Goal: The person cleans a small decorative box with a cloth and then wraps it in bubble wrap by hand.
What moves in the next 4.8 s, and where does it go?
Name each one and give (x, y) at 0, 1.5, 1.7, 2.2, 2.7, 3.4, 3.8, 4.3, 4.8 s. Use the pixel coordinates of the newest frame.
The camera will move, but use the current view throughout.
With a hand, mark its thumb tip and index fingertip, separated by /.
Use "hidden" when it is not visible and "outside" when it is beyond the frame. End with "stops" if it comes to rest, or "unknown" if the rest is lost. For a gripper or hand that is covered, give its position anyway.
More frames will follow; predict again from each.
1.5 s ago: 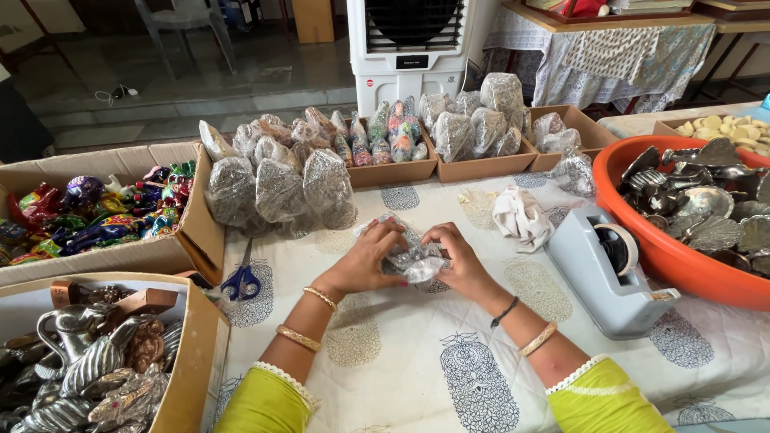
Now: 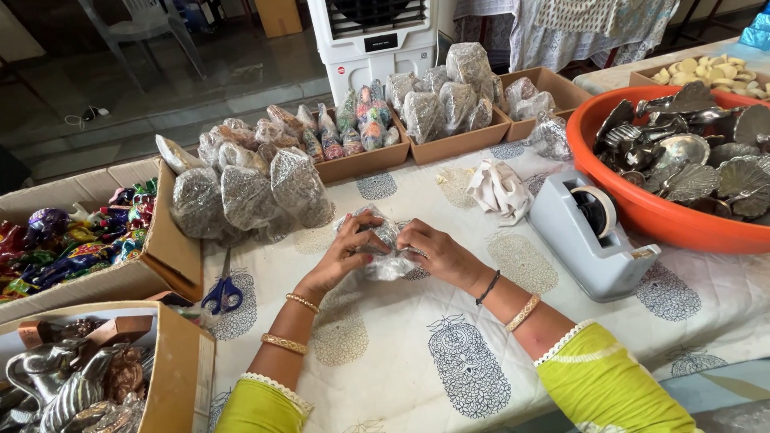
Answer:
small decorative box in bubble wrap: (385, 247) (376, 245) (377, 244) (373, 238) (371, 238) (375, 240) (375, 239) stops
left hand: (370, 266)/(386, 252) (363, 263)/(369, 250) (368, 268)/(369, 262) (377, 276)/(385, 264) (383, 279)/(389, 260) (378, 285)/(375, 251) (372, 277)/(391, 267) (381, 277)/(392, 269) (393, 278)/(379, 252)
right hand: (407, 257)/(403, 244) (408, 278)/(385, 260) (402, 282)/(389, 264) (408, 263)/(396, 250) (409, 257)/(393, 247) (401, 262)/(394, 247) (405, 257)/(395, 244) (400, 254)/(402, 240) (395, 261)/(390, 244)

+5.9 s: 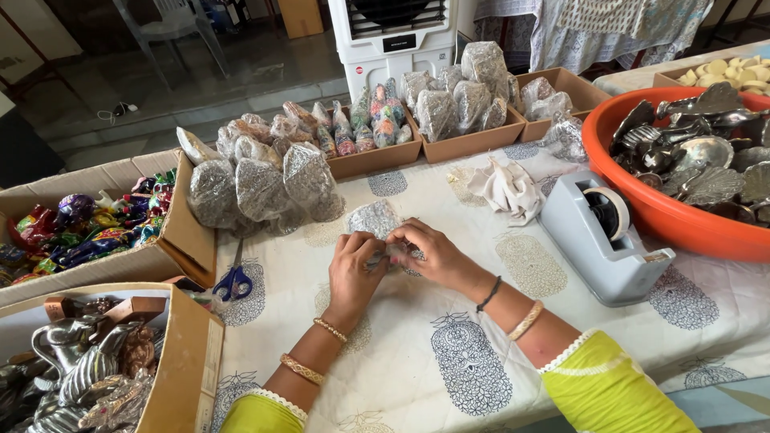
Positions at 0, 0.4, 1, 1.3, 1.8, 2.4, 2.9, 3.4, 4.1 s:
right hand: (398, 250)/(394, 237) (405, 257)/(398, 248) (403, 253)/(392, 236) (395, 250)/(392, 233) (397, 246)/(393, 240) (397, 243)/(391, 233) (411, 225)/(406, 218) (480, 199)/(481, 191) (649, 242)/(640, 250)

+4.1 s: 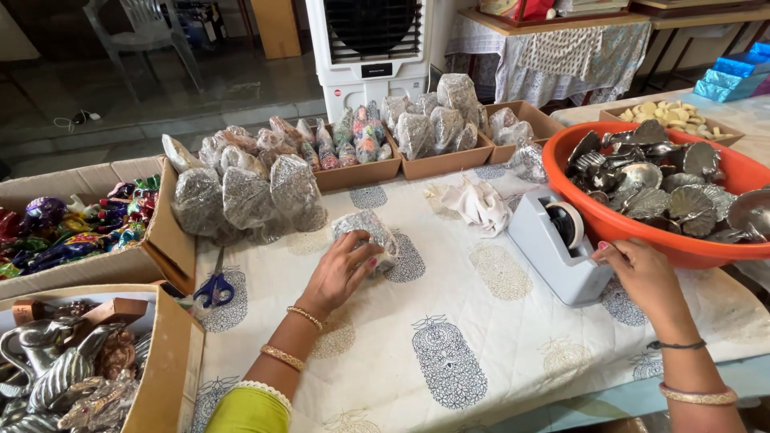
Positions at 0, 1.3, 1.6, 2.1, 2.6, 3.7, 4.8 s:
piece of clear tape: hidden (608, 267) (600, 283) (472, 279) (385, 249) (381, 248) hidden
right hand: (604, 249)/(597, 256) (620, 282)/(626, 279) (602, 288)/(600, 290) (469, 280)/(472, 282) (390, 250)/(392, 251) (382, 252)/(389, 246) (388, 257)/(384, 236)

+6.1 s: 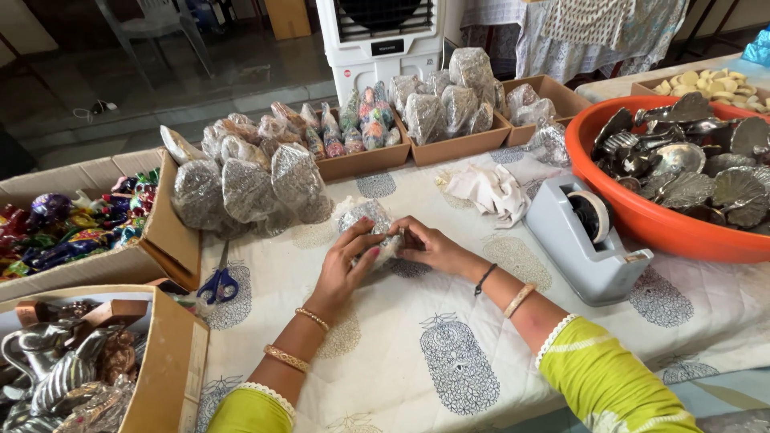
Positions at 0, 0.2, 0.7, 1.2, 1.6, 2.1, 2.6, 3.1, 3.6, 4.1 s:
small decorative box in bubble wrap: (367, 229) (371, 236) (368, 233) (378, 227) (395, 216) (404, 217) (404, 215) (414, 233) stops
left hand: (377, 251)/(382, 239) (342, 240)/(351, 219) (342, 233)/(343, 225) (343, 231)/(335, 214) (371, 222)/(364, 188) (392, 226)/(385, 196) (403, 228)/(387, 180) (408, 256)/(419, 195) (419, 247)/(416, 192) (422, 216)/(418, 206)
right hand: (398, 254)/(392, 234) (409, 240)/(407, 224) (377, 282)/(375, 249) (387, 265)/(396, 223) (404, 242)/(422, 210) (410, 235)/(431, 212) (424, 246)/(425, 207) (437, 256)/(429, 206) (426, 225)/(430, 196) (431, 215)/(436, 200)

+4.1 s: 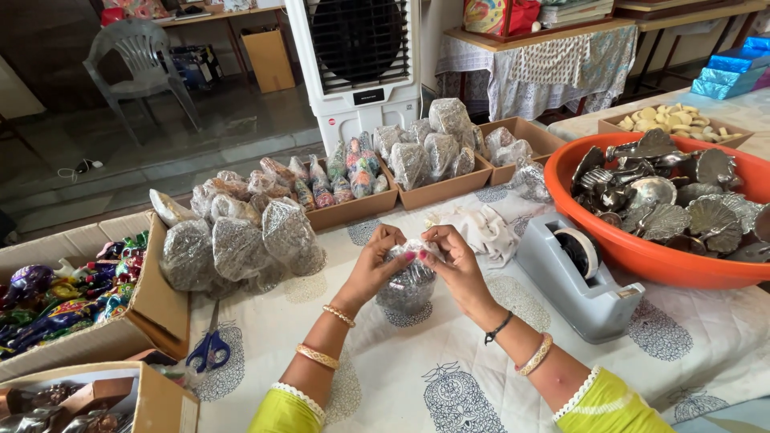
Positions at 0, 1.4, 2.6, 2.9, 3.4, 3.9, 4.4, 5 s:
left hand: (412, 257)/(407, 248) (405, 242)/(402, 247) (415, 256)/(403, 252) (411, 249)/(406, 253) (410, 247)/(404, 250) (410, 249)/(397, 253) (405, 248)/(399, 238) (399, 253)/(393, 239)
right hand: (421, 257)/(425, 241) (417, 256)/(420, 239) (426, 248)/(431, 235) (414, 260)/(418, 237) (413, 257)/(420, 244) (411, 264)/(420, 252) (409, 260)/(407, 242) (411, 260)/(408, 244)

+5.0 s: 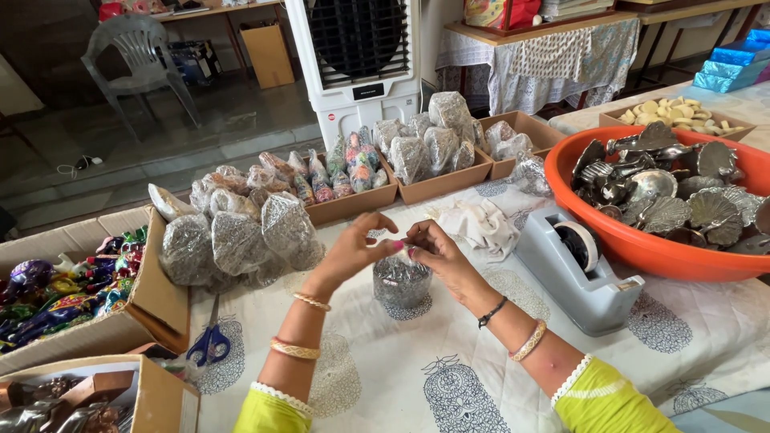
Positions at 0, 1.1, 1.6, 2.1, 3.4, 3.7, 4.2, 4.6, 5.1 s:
piece of clear tape: hidden hidden hidden hidden (652, 294) (643, 301) (623, 312) (457, 271) (401, 249)
right hand: (411, 253)/(409, 238) (425, 238)/(414, 232) (521, 220)/(518, 215) (639, 277)/(642, 271) (670, 307)/(661, 304) (652, 317)/(646, 311) (625, 322)/(626, 321) (455, 279)/(462, 272) (403, 255)/(411, 245)

